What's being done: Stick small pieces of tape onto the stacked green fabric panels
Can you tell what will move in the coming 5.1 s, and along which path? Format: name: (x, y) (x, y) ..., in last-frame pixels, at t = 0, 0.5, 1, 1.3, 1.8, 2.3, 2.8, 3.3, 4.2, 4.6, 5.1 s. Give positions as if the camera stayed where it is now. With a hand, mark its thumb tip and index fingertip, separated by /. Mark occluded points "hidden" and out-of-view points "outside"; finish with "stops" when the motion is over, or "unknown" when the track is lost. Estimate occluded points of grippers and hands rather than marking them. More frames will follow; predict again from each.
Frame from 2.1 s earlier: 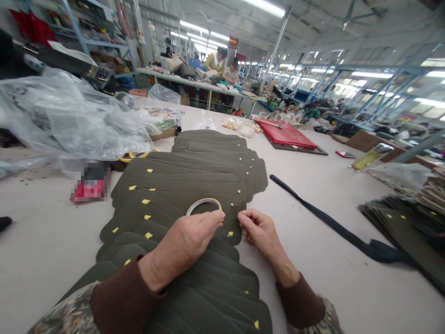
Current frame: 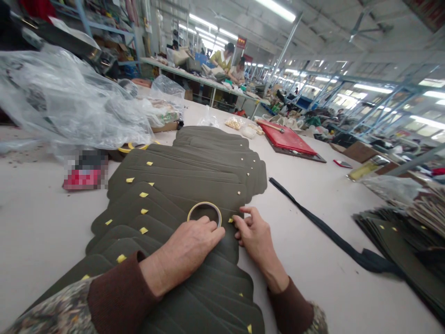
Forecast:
yellow tape roll: (204, 217) (205, 218) (209, 217) (210, 217) (209, 213) (204, 208) (203, 209) (205, 215) (211, 214) (212, 215) (207, 208)
small yellow tape piece: (230, 220) (229, 220) (229, 240) (229, 240) (229, 240) (229, 240) (229, 240) (229, 240) hidden hidden hidden
small yellow tape piece: hidden hidden hidden hidden (242, 217) (235, 221) (237, 222) (231, 226) hidden hidden hidden
left hand: (214, 241)/(215, 244) (215, 239)/(215, 243) (222, 234)/(232, 217) (223, 235)/(230, 229) (221, 231)/(223, 234) (216, 229)/(217, 231) (214, 228)/(215, 231) (216, 237)/(217, 239) (224, 232)/(234, 217) (224, 230)/(228, 228) (219, 226)/(220, 230)
right hand: (236, 218)/(236, 214) (232, 221)/(227, 222) (237, 232)/(230, 225) (235, 234)/(227, 238) (240, 217)/(240, 220) (238, 223)/(235, 228) (243, 223)/(241, 227) (235, 226)/(233, 233) (239, 230)/(233, 225) (237, 232)/(228, 234) (239, 218)/(239, 222)

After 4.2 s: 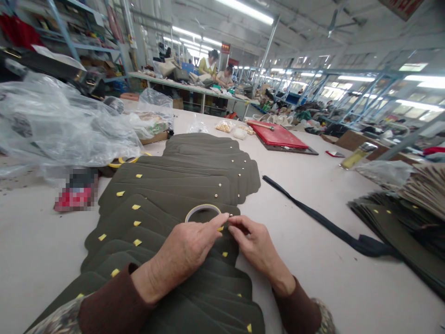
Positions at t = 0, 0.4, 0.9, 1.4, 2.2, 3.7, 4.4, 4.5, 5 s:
yellow tape roll: (203, 218) (204, 219) (199, 213) (195, 216) (194, 217) (181, 210) (170, 211) (169, 212) (186, 216)
small yellow tape piece: hidden hidden (233, 219) (231, 230) (227, 230) hidden hidden hidden hidden
left hand: (217, 235)/(225, 219) (217, 233)/(221, 230) (212, 230)/(214, 233) (207, 236)/(209, 238) (206, 236)/(208, 238) (196, 224)/(200, 225) (182, 228)/(191, 225) (183, 227)/(193, 223) (195, 232)/(209, 217)
right hand: (233, 231)/(226, 227) (230, 233)/(221, 236) (232, 219)/(233, 223) (233, 231)/(231, 235) (231, 231)/(229, 235) (214, 236)/(212, 237) (206, 237)/(199, 238) (212, 231)/(205, 232) (214, 231)/(207, 224)

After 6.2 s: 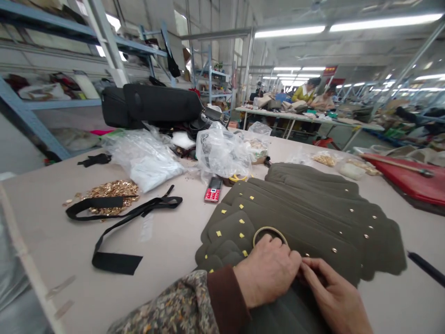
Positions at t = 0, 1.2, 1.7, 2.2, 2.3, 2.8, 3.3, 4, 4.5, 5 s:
yellow tape roll: (270, 242) (303, 268) (275, 268) (263, 258) (263, 259) (263, 260) (269, 261) (268, 260) (268, 260) (298, 260)
small yellow tape piece: hidden hidden hidden (310, 299) (308, 296) (309, 278) (333, 313) (326, 314) (322, 314) hidden
left hand: (295, 267)/(292, 267) (322, 304)/(311, 312) (298, 301)/(296, 302) (274, 286)/(283, 294) (274, 285)/(283, 292) (277, 290)/(283, 296) (278, 286)/(286, 299) (277, 286)/(287, 296) (280, 285)/(286, 295) (314, 290)/(331, 290)

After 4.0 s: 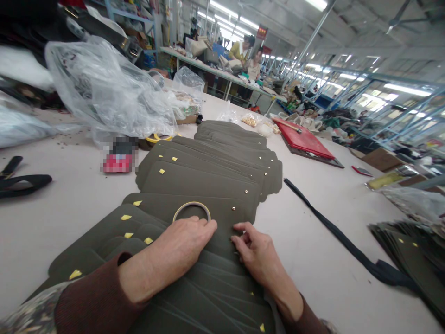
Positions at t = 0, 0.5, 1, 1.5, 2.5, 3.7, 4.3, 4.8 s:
yellow tape roll: (192, 217) (192, 217) (214, 209) (223, 215) (214, 222) (208, 223) (207, 224) (218, 217)
small yellow tape piece: (236, 237) (233, 239) hidden hidden (234, 250) hidden hidden hidden
small yellow tape piece: hidden hidden hidden hidden (241, 223) (238, 234) (236, 234) (237, 240)
left hand: (200, 235)/(208, 239) (202, 234)/(207, 238) (224, 228)/(236, 222) (234, 236)/(241, 228) (224, 250)/(225, 253) (222, 242)/(223, 247) (223, 241)/(223, 246) (228, 234)/(230, 238)
right hand: (237, 238)/(234, 235) (238, 243)/(233, 246) (239, 247)/(235, 253) (248, 236)/(239, 238) (242, 221)/(240, 226) (241, 234)/(239, 239) (243, 236)/(241, 238) (238, 234)/(236, 240)

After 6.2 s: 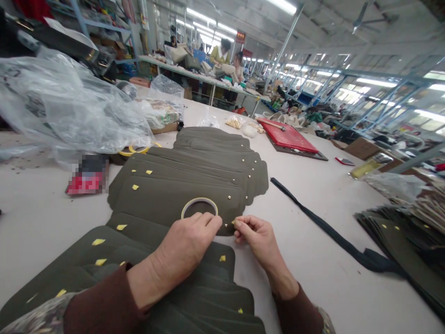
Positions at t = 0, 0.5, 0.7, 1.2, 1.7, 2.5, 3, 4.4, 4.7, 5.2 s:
yellow tape roll: (200, 212) (199, 219) (198, 219) (197, 222) (200, 218) (202, 224) (205, 226) (203, 223) (206, 226) (208, 223)
small yellow tape piece: (234, 222) (225, 234) (224, 232) (223, 235) hidden hidden hidden hidden hidden hidden
small yellow tape piece: hidden hidden hidden hidden hidden hidden (237, 224) hidden (229, 243) (229, 243)
left hand: (213, 229)/(215, 234) (211, 240)/(214, 242) (211, 241)/(213, 244) (210, 240)/(213, 244) (210, 235)/(219, 233) (214, 238)/(216, 245) (219, 244)/(220, 250) (213, 243)/(216, 247) (218, 241)/(229, 228) (219, 240)/(224, 236)
right hand: (234, 222)/(234, 225) (229, 234)/(226, 239) (228, 234)/(225, 234) (228, 238)/(225, 242) (226, 240)/(230, 256) (229, 240)/(224, 243) (236, 224)/(237, 229) (230, 234)/(227, 239) (233, 237)/(227, 236) (232, 238)/(225, 243)

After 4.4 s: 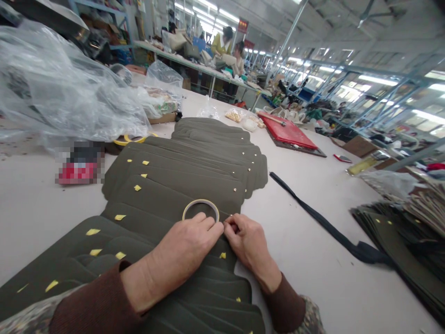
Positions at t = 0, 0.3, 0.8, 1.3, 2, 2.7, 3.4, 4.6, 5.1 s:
yellow tape roll: (201, 214) (205, 217) (207, 215) (210, 214) (204, 207) (201, 207) (207, 211) (202, 208) (201, 206)
left hand: (211, 234)/(214, 239) (217, 233)/(228, 220) (218, 232)/(223, 228) (220, 230)/(221, 236) (215, 230)/(215, 232) (211, 226)/(213, 230) (217, 225)/(228, 208) (213, 226)/(214, 230) (212, 225)/(215, 229)
right hand: (228, 227)/(225, 231) (232, 229)/(226, 228) (231, 230)/(224, 234) (236, 215)/(236, 219) (234, 216)/(233, 213) (231, 224)/(229, 229) (234, 220)/(231, 222) (239, 214)/(238, 216) (235, 222)/(234, 226)

